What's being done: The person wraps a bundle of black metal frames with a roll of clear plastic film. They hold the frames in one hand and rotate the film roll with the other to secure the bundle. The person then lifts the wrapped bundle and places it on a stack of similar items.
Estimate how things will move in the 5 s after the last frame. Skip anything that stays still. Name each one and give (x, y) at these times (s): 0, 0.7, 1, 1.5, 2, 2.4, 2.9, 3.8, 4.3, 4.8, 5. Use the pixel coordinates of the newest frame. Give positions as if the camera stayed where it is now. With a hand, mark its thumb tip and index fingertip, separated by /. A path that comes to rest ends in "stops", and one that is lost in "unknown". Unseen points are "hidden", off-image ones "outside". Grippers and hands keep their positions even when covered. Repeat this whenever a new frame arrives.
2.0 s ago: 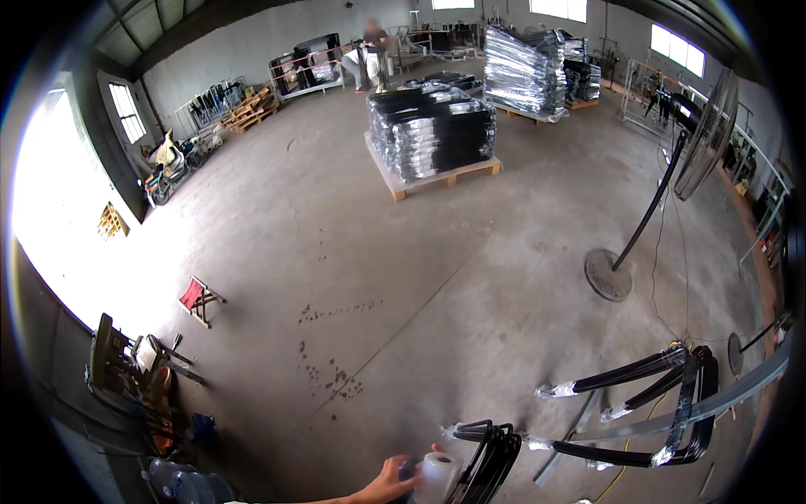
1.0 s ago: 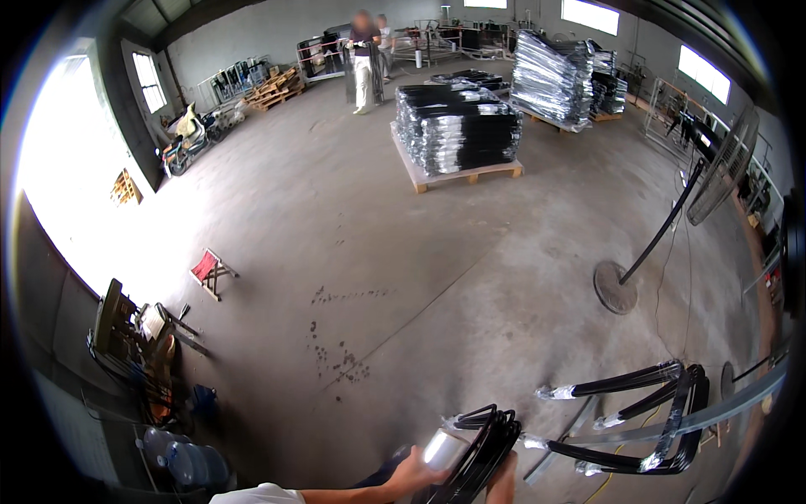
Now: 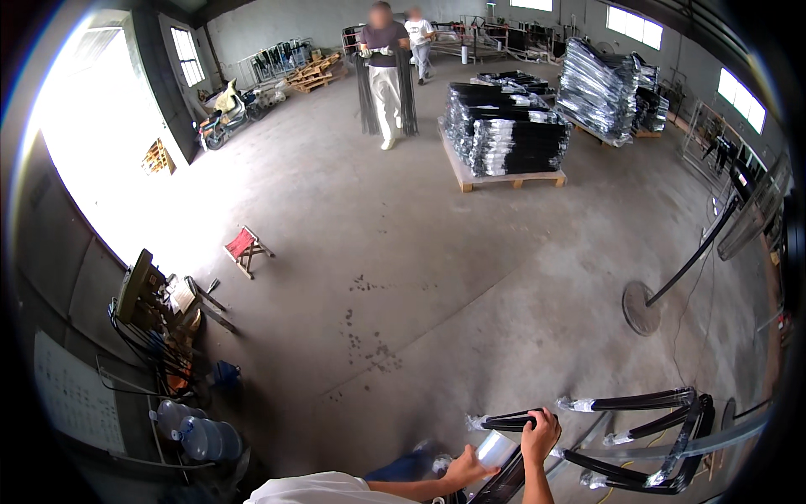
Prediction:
roll of clear plastic film: (495, 450) (499, 451) (499, 452) (495, 454) (488, 452) (484, 449) (482, 450) (512, 462) (527, 456) (535, 470) (517, 473)
film-wrapped bundle of black metal frames: (509, 474) (508, 482) (505, 487) (496, 494) (495, 487) (488, 490) (489, 489) (485, 494) (485, 492) (495, 475) (491, 476)
left hand: (500, 469)/(473, 454) (503, 471)/(478, 455) (503, 471)/(478, 456) (500, 473)/(473, 455) (490, 471)/(466, 454) (487, 471)/(464, 453) (486, 468)/(467, 450) (481, 493)/(489, 475) (490, 488)/(508, 496) (484, 486)/(502, 496) (471, 453)/(475, 464)
right hand: (530, 423)/(533, 415) (534, 424)/(535, 417) (535, 425)/(536, 418) (532, 425)/(534, 418) (529, 423)/(530, 418) (526, 424)/(535, 415) (524, 430)/(541, 413) (508, 455)/(528, 453) (521, 451)/(538, 446) (535, 461)/(537, 456) (521, 460)/(514, 450)

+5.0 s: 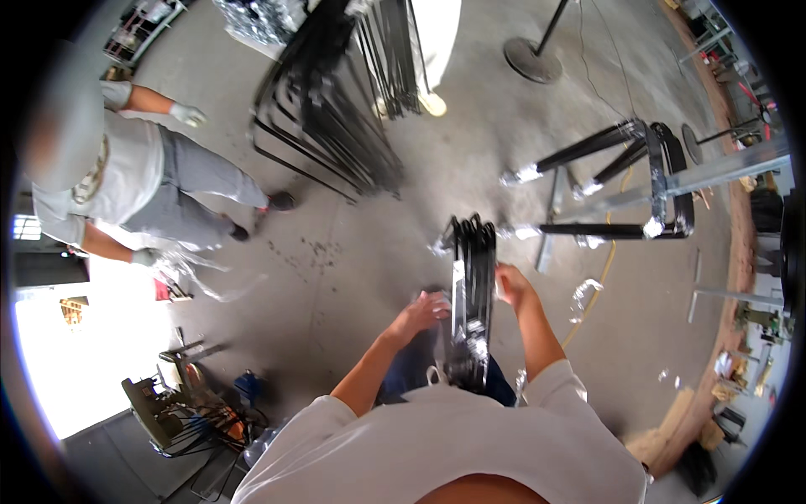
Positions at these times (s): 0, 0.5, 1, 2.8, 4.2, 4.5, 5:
roll of clear plastic film: (499, 285) (517, 233) (424, 243) (438, 263) (479, 210) (494, 262) (433, 276)
left hand: (434, 300)/(450, 303) (451, 275)/(457, 270) (411, 247)/(424, 250) (440, 263)/(460, 269) (447, 214)/(458, 223) (414, 227)/(409, 221) (433, 266)/(450, 269)
right hand: (492, 270)/(479, 262) (500, 244)/(501, 226) (442, 224)/(453, 230) (464, 252)/(449, 254) (484, 190)/(481, 197) (489, 243)/(484, 243) (456, 258)/(449, 265)

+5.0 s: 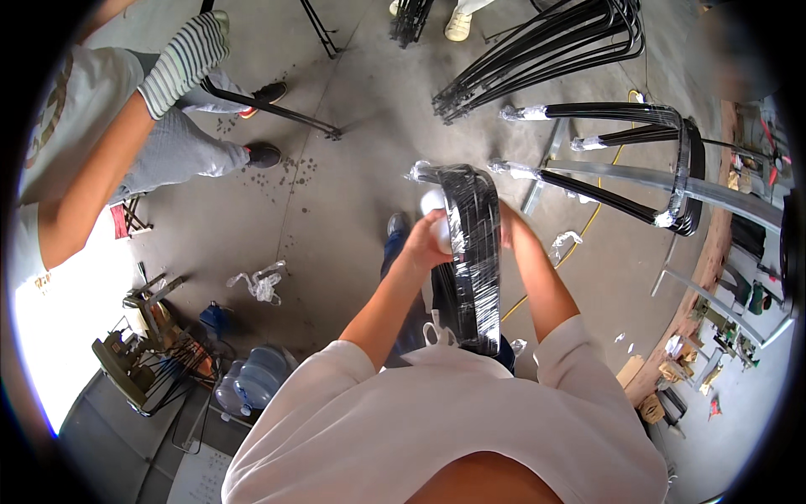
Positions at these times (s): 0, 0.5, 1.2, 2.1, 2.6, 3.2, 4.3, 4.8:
roll of clear plastic film: (438, 219) (385, 163) (420, 130) (408, 244) (352, 270) (338, 259) (358, 215) (337, 226)
film-wrapped bundle of black metal frames: (476, 258) (476, 258) (510, 241) (436, 282) (436, 282) (431, 315) (460, 297) (464, 285)
left hand: (440, 209)/(457, 213) (368, 129)/(389, 143) (466, 162)/(471, 165) (390, 228)/(434, 242) (340, 259)/(360, 244) (314, 262)/(330, 242) (329, 224)/(356, 194) (304, 239)/(334, 202)
right hand: (470, 204)/(459, 209) (370, 141)/(389, 162) (402, 110)/(411, 120) (402, 232)/(388, 240) (337, 265)/(323, 232) (372, 275)/(352, 243) (400, 243)/(387, 210) (388, 241)/(382, 201)

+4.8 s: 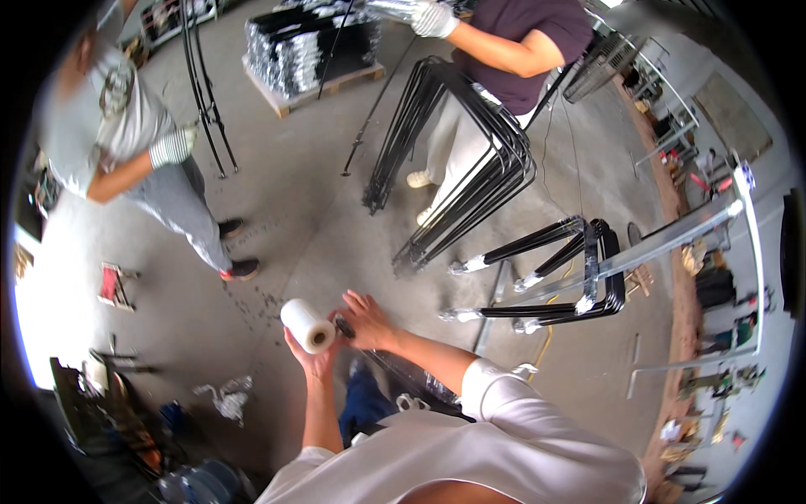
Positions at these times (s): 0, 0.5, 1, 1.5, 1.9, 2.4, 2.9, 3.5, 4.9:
roll of clear plastic film: (307, 325) (346, 326) (354, 305) (358, 301) (352, 309) (368, 308) (463, 294) (532, 261) (559, 290)
film-wrapped bundle of black metal frames: (401, 369) (398, 347) (451, 361) (451, 361) (411, 345) (416, 343) (479, 352) (520, 323) (562, 282)
left hand: (282, 329)/(307, 308) (327, 320)/(344, 306) (342, 296)/(351, 287) (349, 293)/(353, 285) (345, 300)/(352, 292) (364, 302)/(367, 294) (466, 280)/(466, 277) (541, 251)/(536, 252) (565, 292)/(563, 278)
right hand: (343, 339)/(340, 308) (410, 381)/(430, 342) (515, 384)/(510, 345) outside (427, 383)/(442, 345) (440, 350)/(447, 355) (502, 372)/(496, 384) (541, 344)/(533, 360) (573, 335)/(572, 331)

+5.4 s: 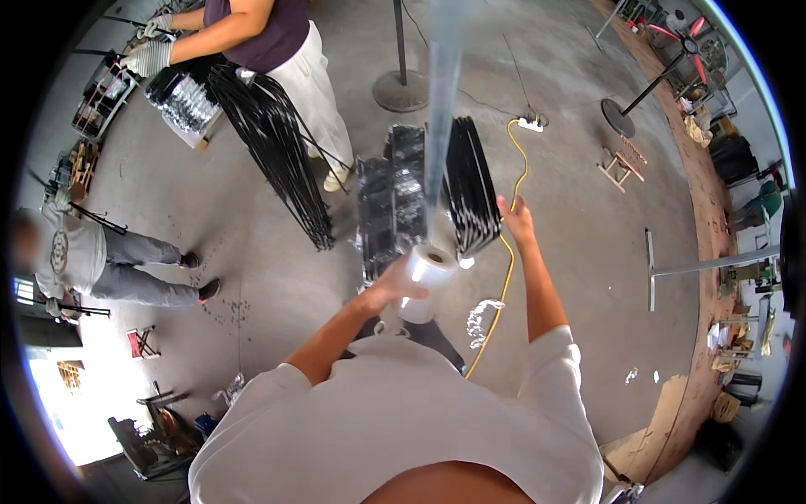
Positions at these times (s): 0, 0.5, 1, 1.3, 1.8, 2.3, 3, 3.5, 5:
roll of clear plastic film: (426, 282) (419, 300) (416, 302) (485, 272) (534, 287) (581, 330) (467, 445) (336, 435) (371, 395)
bundle of black U-shaped metal frames: (471, 185) (464, 188) (488, 215) (515, 252) (554, 298) (609, 323) (504, 405) (400, 402) (344, 367)
left hand: (426, 295)/(430, 256) (432, 315)/(417, 275) (408, 304)/(416, 290) (479, 265)/(493, 260) (530, 286)/(534, 276) (582, 342)/(574, 302) (449, 467)/(453, 422) (323, 452)/(325, 422) (366, 403)/(359, 385)
right hand: (498, 198)/(517, 195) (481, 181)/(458, 191) (515, 242)/(506, 238) (534, 286)/(524, 277) (550, 277)/(543, 275) (586, 286)/(569, 272) (467, 394)/(467, 386) (352, 380)/(370, 374) (360, 358)/(378, 350)

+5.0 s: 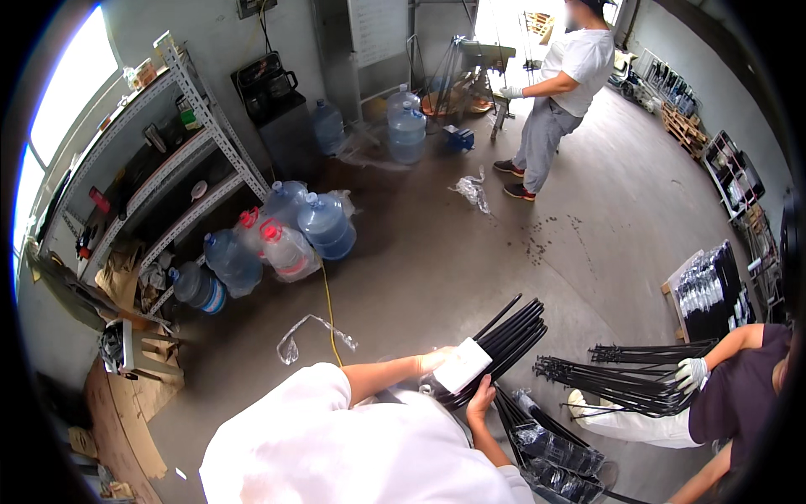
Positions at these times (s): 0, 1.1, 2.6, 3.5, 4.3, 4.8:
roll of clear plastic film: (461, 365) (451, 356) (440, 350) (441, 320) (450, 339) (452, 338)
bundle of black U-shaped metal frames: (491, 357) (490, 342) (488, 345) (494, 344) (501, 338) (502, 339)
left hand: (463, 360)/(473, 360) (454, 353)/(462, 350) (437, 341)/(448, 349) (439, 306)/(441, 324) (450, 324)/(452, 340) (452, 324)/(455, 338)
right hand: (488, 374)/(476, 385) (484, 369)/(471, 377) (472, 366)/(461, 375) (482, 357)/(468, 362) (490, 361)/(476, 365) (491, 360)/(478, 363)

